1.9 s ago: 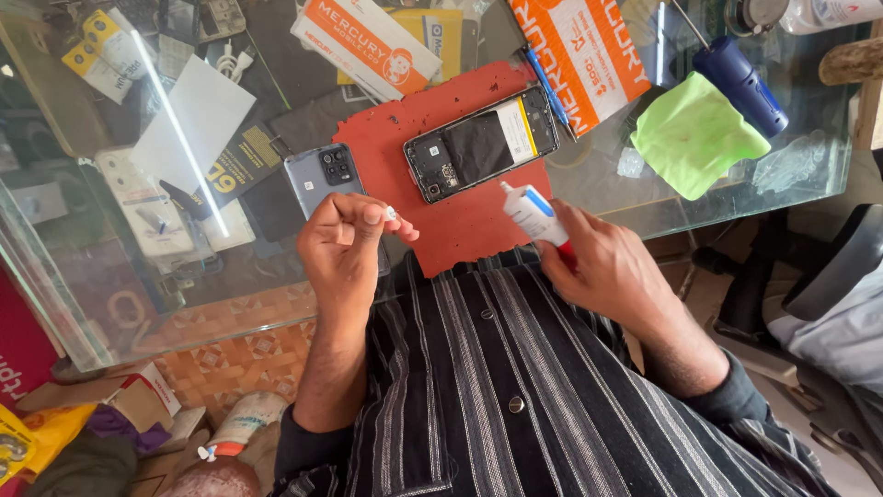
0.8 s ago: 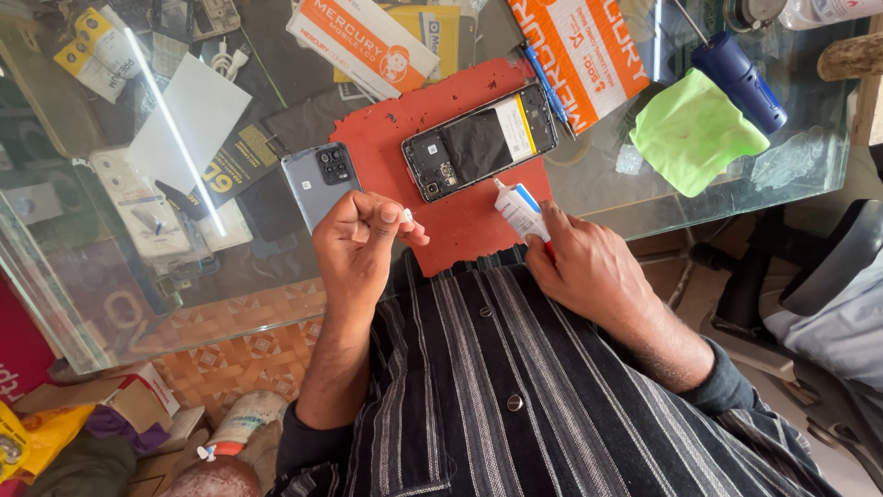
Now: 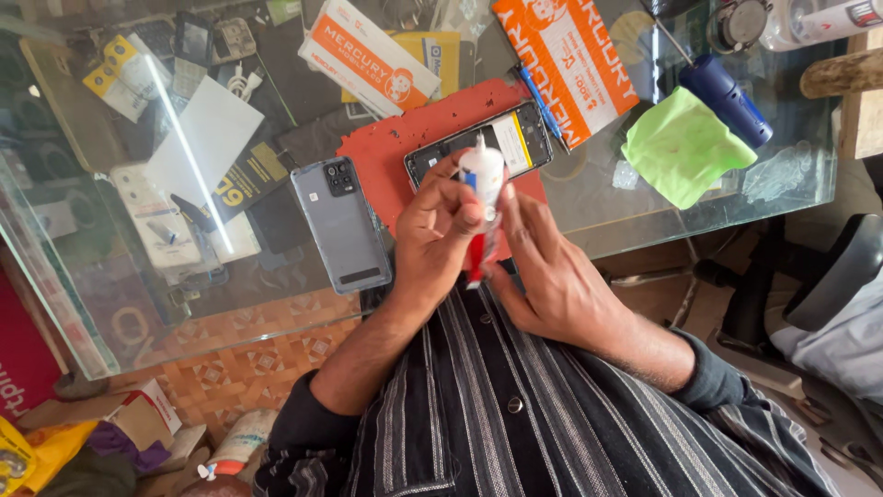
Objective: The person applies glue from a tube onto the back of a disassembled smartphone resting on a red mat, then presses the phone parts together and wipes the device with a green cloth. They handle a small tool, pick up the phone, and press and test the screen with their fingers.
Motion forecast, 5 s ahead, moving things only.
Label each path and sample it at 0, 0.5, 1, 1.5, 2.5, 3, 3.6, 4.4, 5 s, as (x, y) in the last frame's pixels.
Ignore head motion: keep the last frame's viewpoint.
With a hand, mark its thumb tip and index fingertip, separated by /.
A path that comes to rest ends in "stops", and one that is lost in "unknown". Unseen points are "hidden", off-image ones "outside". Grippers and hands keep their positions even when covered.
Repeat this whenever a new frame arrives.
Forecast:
red and white glue tube: (480, 207) (455, 208) (503, 206) (502, 258) (503, 244) (523, 247) (521, 243) (453, 227) (618, 58)
small white glue cap: hidden hidden (526, 240) (599, 271) (589, 257) (595, 249) (589, 244) (532, 214) outside
left hand: (477, 209)/(478, 207) (427, 194)/(445, 195) (491, 227)/(492, 209) (562, 279)/(551, 263) (544, 244)/(544, 226) (563, 238)/(538, 229) (553, 230)/(527, 228) (529, 208)/(514, 210) (380, 164)/(297, 130)
right hand: (492, 269)/(513, 189) (607, 182)/(594, 188) (513, 243)/(529, 225) (610, 287)/(633, 270) (612, 262)/(607, 248) (607, 243)/(603, 232) (596, 237)/(597, 225) (536, 214)/(533, 237) (616, 120)/(657, 73)

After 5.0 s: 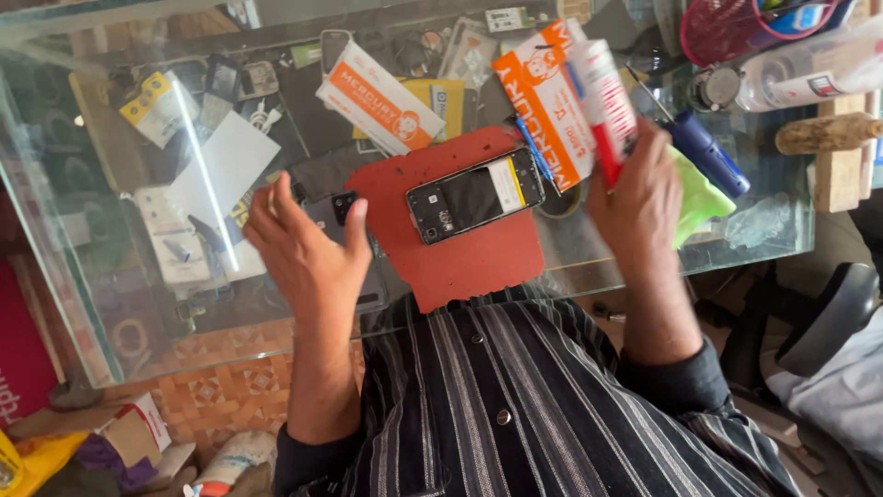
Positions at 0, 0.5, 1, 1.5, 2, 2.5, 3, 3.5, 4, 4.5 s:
red and white glue tube: (604, 105) (623, 70) (618, 92) stops
small white glue cap: (574, 30) (617, 14) (607, 16) (607, 16) (607, 16) (607, 16) (607, 16) hidden hidden hidden
silver-blue phone back cover: (335, 235) (346, 260) (407, 233) (481, 200) (475, 198) (465, 194) (460, 192) stops
left hand: (366, 203)/(285, 170) (346, 230)/(321, 220) (492, 473)/(484, 458) (417, 239)/(375, 177) (435, 248)/(391, 180) (416, 242)/(372, 169) (411, 235)/(379, 171) (412, 235)/(389, 178) (403, 239)/(393, 190) (405, 226)/(406, 192)
right hand: (601, 166)/(639, 123) (556, 154)/(609, 95) (521, 237)/(493, 203) (505, 255)/(484, 199) (512, 227)/(469, 197) (498, 231)/(452, 193) (491, 230)/(443, 192) stops

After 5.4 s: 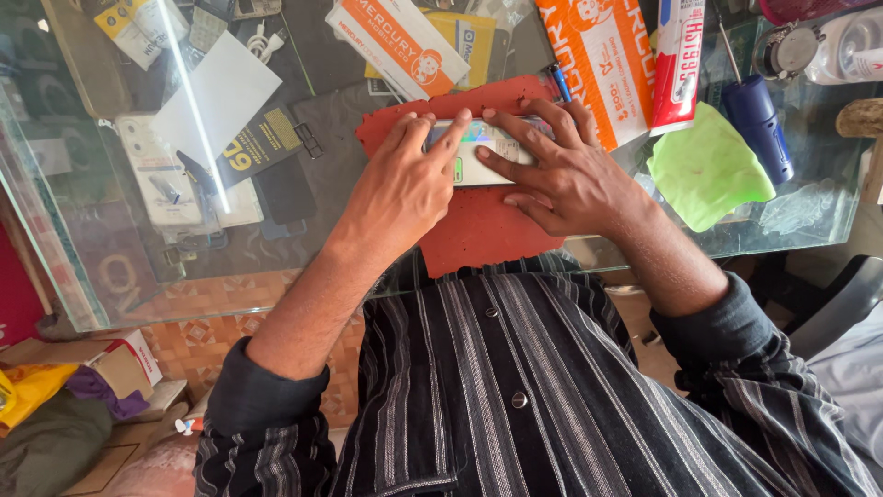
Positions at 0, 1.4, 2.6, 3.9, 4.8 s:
black smartphone: (486, 152) (477, 168) (519, 179) (440, 184) (572, 155)
silver-blue phone back cover: (486, 152) (480, 167) (527, 178) (452, 180) (578, 153)
left hand: (435, 185)/(438, 161) (461, 174)/(476, 147) (493, 172)/(511, 143) (428, 195)/(453, 168) (308, 128)/(290, 102)
right hand: (510, 198)/(478, 156) (513, 178)/(494, 158) (538, 186)/(561, 115) (510, 266)/(586, 178) (620, 169)/(677, 126)

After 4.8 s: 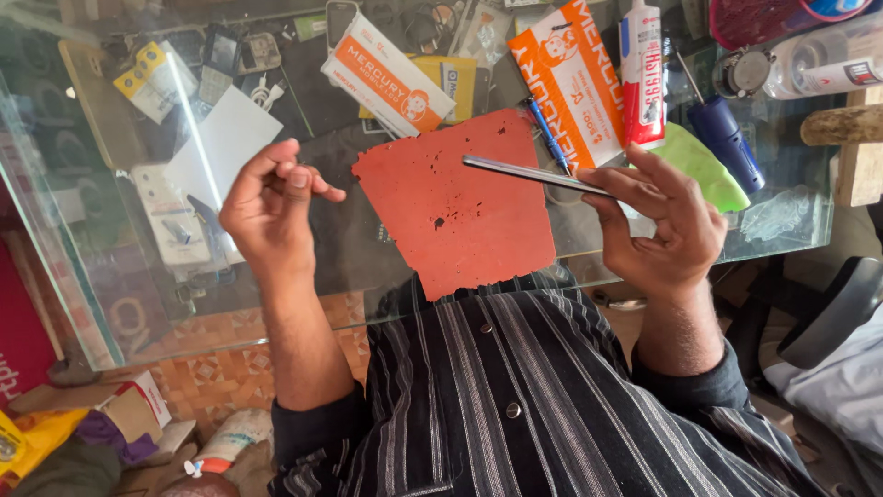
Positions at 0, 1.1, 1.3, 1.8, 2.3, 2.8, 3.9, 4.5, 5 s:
black smartphone: (552, 177) (428, 255) (359, 288) (347, 281) (460, 209) (456, 211) (467, 212) (487, 270) (498, 267)
silver-blue phone back cover: (552, 177) (428, 255) (359, 288) (347, 281) (460, 209) (456, 211) (467, 212) (487, 275) (498, 269)
small black SIM tray: (308, 178) (308, 178) (308, 178) (294, 171) (525, 179) (518, 184) hidden hidden hidden
left hand: (308, 169)/(292, 147) (422, 265)/(415, 245) (358, 297)/(345, 284) (346, 290)/(330, 282) (461, 221)/(453, 205) (456, 221)/(448, 204) (465, 221)/(457, 207) (472, 272)/(501, 236) (469, 267)/(505, 233)
right hand: (592, 189)/(635, 150) (465, 249)/(457, 199) (356, 211)/(342, 170) (303, 191)/(282, 173) (528, 177)/(531, 166) (533, 182)/(529, 174) (528, 204)/(522, 172) (523, 273)/(537, 243) (514, 294)/(519, 249)

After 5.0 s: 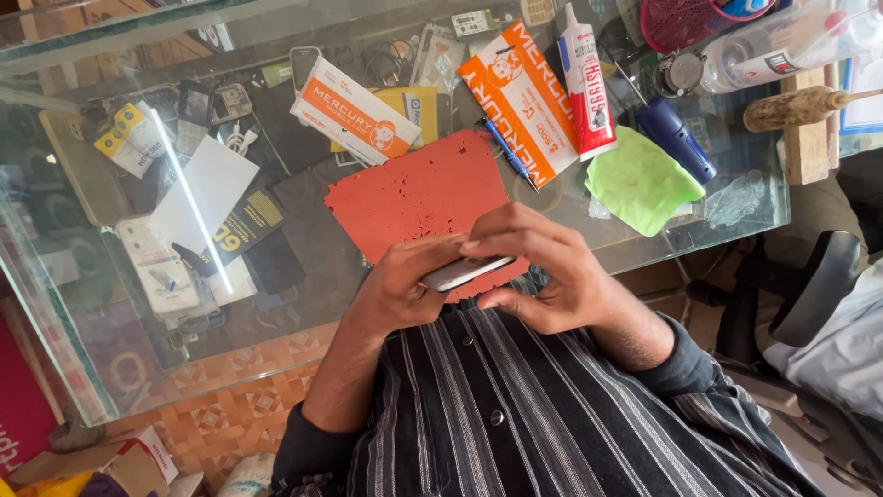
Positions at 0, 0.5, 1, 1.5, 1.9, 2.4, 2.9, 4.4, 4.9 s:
black smartphone: (466, 272) (462, 270) (442, 248) (404, 207) (371, 227) (388, 216) stops
blue rotary tool with metal tip: (676, 139) (676, 139) (676, 139) (676, 139) (676, 139) (676, 139) (718, 152) (469, 262) (432, 287)
left hand: (443, 277)/(471, 240) (458, 270)/(475, 247) (464, 269)/(471, 242) (451, 212)/(446, 180) (397, 218)/(383, 192) (400, 198)/(377, 174) (429, 194)/(413, 171) (483, 193)/(500, 216) (453, 203)/(470, 223)
right hand: (481, 295)/(479, 252) (479, 276)/(482, 269) (494, 259)/(489, 240) (469, 269)/(485, 187) (495, 237)/(504, 198) (575, 123)/(624, 79) (660, 111)/(659, 99) unknown

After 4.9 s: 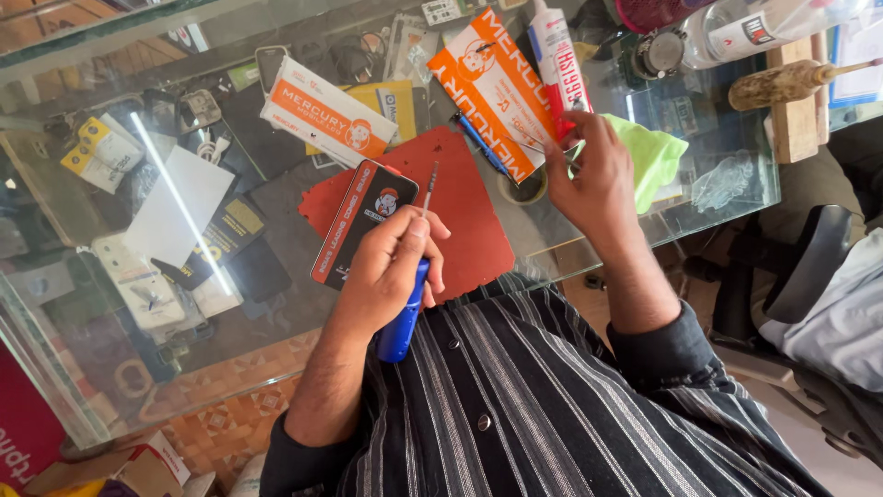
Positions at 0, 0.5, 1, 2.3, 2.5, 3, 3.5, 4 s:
blue rotary tool with metal tip: (403, 311) (391, 333) (412, 323) (456, 373) (458, 377) (428, 379) (462, 332) (491, 307)
small metal blade: hidden hidden (468, 264) (517, 314) (521, 314) hidden hidden hidden
left hand: (420, 220)/(441, 238) (436, 245)/(444, 267) (449, 285)/(444, 300) (485, 356)/(477, 374) (489, 355)/(480, 374) (458, 351)/(455, 375) (464, 247)/(470, 284) (515, 227)/(510, 265)
right hand: (554, 148)/(565, 126) (519, 208)/(517, 187) (473, 272)/(469, 276) (529, 309)/(533, 340) (536, 307)/(543, 339) (822, 246)/(787, 253) (697, 187)/(678, 191) (728, 142)/(739, 155)

